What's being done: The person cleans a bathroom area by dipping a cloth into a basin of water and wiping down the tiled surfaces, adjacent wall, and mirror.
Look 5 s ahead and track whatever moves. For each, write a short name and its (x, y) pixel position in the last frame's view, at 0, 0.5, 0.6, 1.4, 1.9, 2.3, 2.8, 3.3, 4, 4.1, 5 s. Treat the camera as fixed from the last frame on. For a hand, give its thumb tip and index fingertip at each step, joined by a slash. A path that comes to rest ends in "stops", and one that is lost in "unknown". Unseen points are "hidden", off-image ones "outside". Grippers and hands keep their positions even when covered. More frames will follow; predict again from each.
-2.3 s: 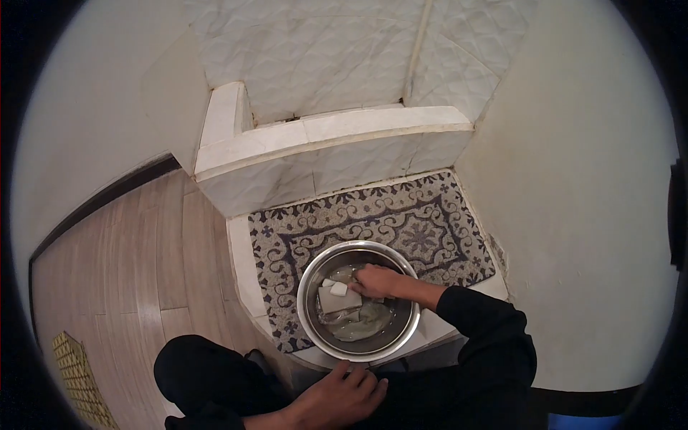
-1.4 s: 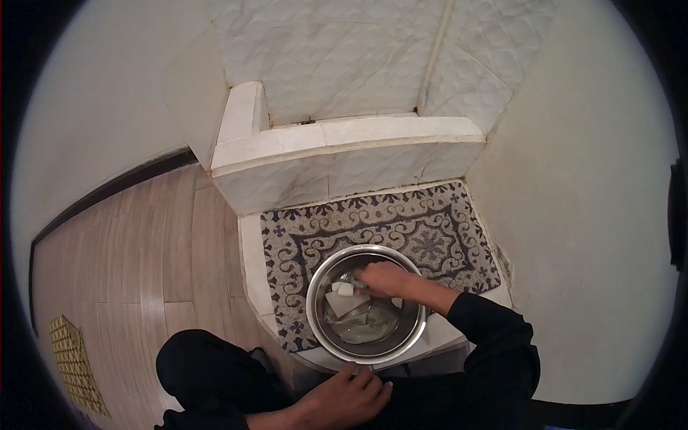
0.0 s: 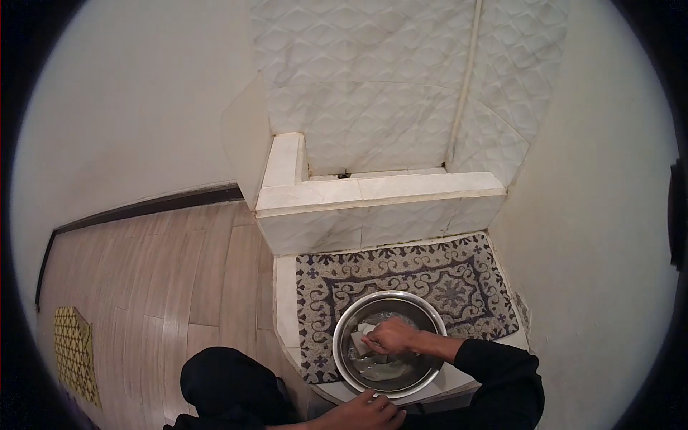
small gray-green cloth: (372, 342) (359, 350) (358, 349) hidden hidden (414, 243) (408, 234) (410, 233) (478, 185) (474, 187) (460, 182)
left hand: (384, 424)/(401, 410) (383, 429)/(400, 413) (384, 428)/(401, 414) (385, 426)/(401, 415) (380, 422)/(401, 411) (382, 419)/(403, 406) (372, 413)/(395, 400) (373, 413)/(394, 402) (377, 390)/(397, 375) (374, 378)/(391, 363) (398, 208)/(410, 178)
right hand: (364, 342)/(377, 344) (356, 352)/(367, 353) (357, 348)/(368, 351) (367, 326)/(379, 327) (365, 334)/(377, 333) (409, 248)/(419, 233) (403, 228)/(408, 230) (407, 227)/(412, 228) (477, 182)/(481, 177) (472, 185)/(476, 179) (464, 190)/(459, 182)

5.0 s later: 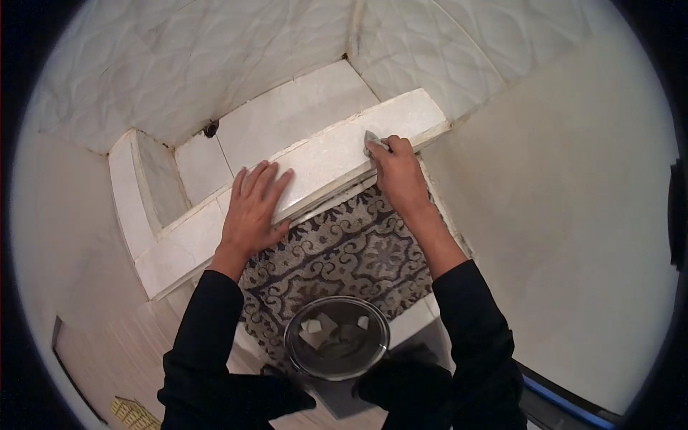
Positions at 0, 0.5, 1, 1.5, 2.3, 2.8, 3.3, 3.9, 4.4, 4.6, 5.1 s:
small gray-green cloth: (376, 144) (443, 85) (439, 83) (458, 53) (490, 61) (432, 131) (350, 322) (340, 314) (338, 340) stops
left hand: (286, 223)/(289, 172) (286, 222)/(281, 168) (285, 223)/(279, 166) (282, 222)/(277, 165) (285, 223)/(279, 164) (285, 218)/(283, 163) (284, 222)/(280, 170) (284, 218)/(276, 169) (286, 218)/(278, 168) stops
right hand: (383, 159)/(373, 143) (447, 93)/(445, 88) (444, 91)/(442, 86) (465, 64)/(457, 55) (502, 78)/(487, 62) (438, 136)/(421, 120) (343, 328)/(350, 311) (337, 317)/(341, 301) (338, 334)/(340, 327) (332, 344)/(338, 334) (328, 326)/(331, 335)

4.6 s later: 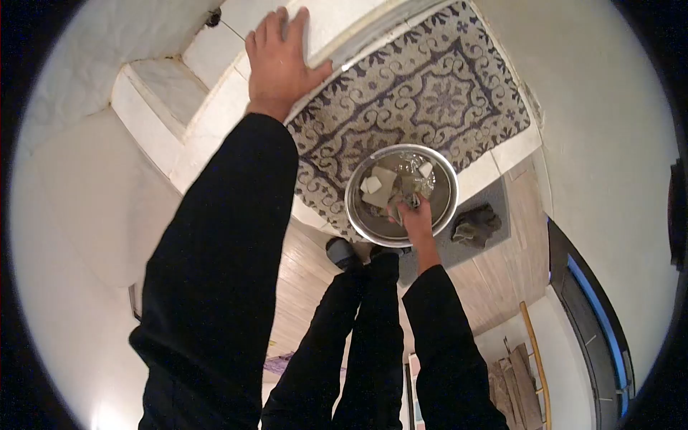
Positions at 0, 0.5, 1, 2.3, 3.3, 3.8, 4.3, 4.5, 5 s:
small gray-green cloth: (406, 201) (406, 196) (397, 202) (452, 138) hidden hidden hidden hidden hidden
left hand: (326, 61)/(306, 9) (325, 60)/(304, 8) (324, 63)/(303, 9) (323, 69)/(306, 7) (332, 82)/(305, 28) (324, 49)/(298, 8) (320, 57)/(295, 7) (323, 55)/(299, 5) (333, 69)/(309, 24)
right hand: (396, 204)/(401, 192) (391, 183)/(395, 193) (393, 192)/(390, 196) (443, 131)/(453, 119) unknown

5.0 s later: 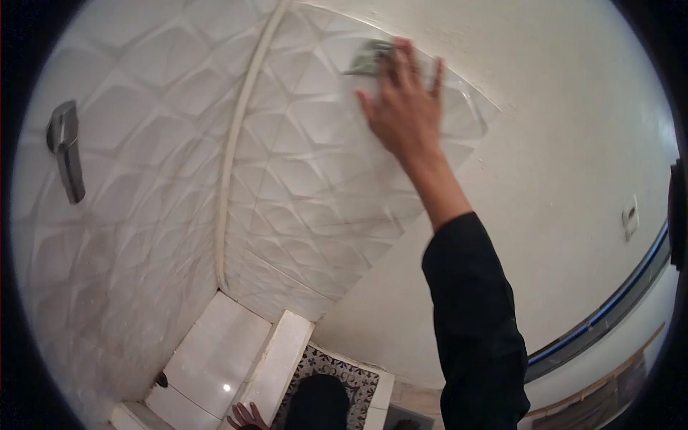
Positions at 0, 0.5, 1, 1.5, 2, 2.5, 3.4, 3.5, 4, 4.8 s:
small gray-green cloth: (374, 60) (354, 31) (287, 65) (278, 63) (264, 89) (293, 106) (321, 171) (321, 200) (385, 162) (405, 177)
right hand: (361, 91)/(387, 54) (339, 59)/(363, 24) (284, 86)/(288, 57) (274, 86)/(280, 58) (263, 120)/(269, 86) (288, 137)/(298, 109) (328, 205)/(332, 176) (334, 227)/(330, 201) (374, 196)/(391, 166) (405, 203)/(412, 180)

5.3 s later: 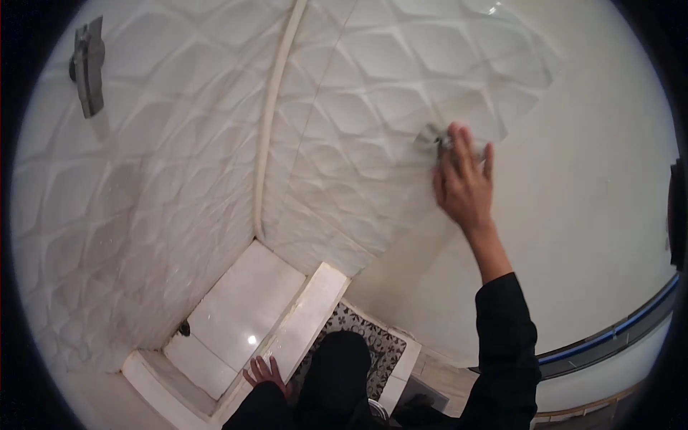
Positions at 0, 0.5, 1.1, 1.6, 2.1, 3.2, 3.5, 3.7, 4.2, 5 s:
small gray-green cloth: (437, 141) (391, 165) (375, 179) (335, 163) (327, 120) (287, 178) (290, 183) (300, 173) (275, 165) (284, 206)
right hand: (442, 168)/(445, 143) (398, 192)/(399, 169) (389, 197)/(386, 177) (344, 185)/(344, 163) (332, 147)/(335, 125) (292, 194)/(291, 173) (299, 202)/(299, 189) (305, 190)/(307, 178) (278, 185)/(279, 174) (297, 216)/(291, 204)

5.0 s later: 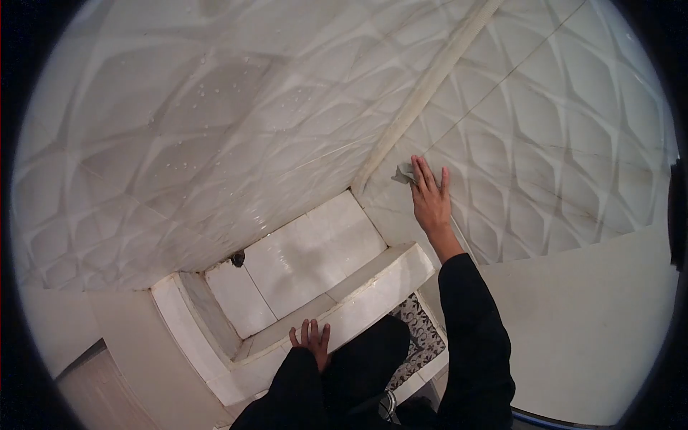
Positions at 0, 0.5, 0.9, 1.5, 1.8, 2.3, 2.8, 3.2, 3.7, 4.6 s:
small gray-green cloth: (406, 174) (419, 165) (398, 156) (387, 157) (393, 161) (377, 179) (401, 183) (429, 190) (416, 231) (430, 354)
left hand: (334, 354)/(326, 326) (335, 351)/(326, 324) (333, 355)/(325, 326) (329, 351)/(326, 326) (332, 353)/(327, 328) (326, 345)/(328, 328) (330, 352)/(326, 327) (329, 352)/(324, 326) (330, 353)/(324, 325) (433, 345)/(428, 328)
right hand: (418, 190)/(415, 175) (425, 177)/(425, 163) (407, 173)/(408, 162) (395, 173)/(394, 155) (401, 177)/(400, 157) (384, 185)/(385, 171) (413, 199)/(412, 182) (442, 206)/(441, 192) (419, 240)/(415, 228) (452, 357)/(431, 335)

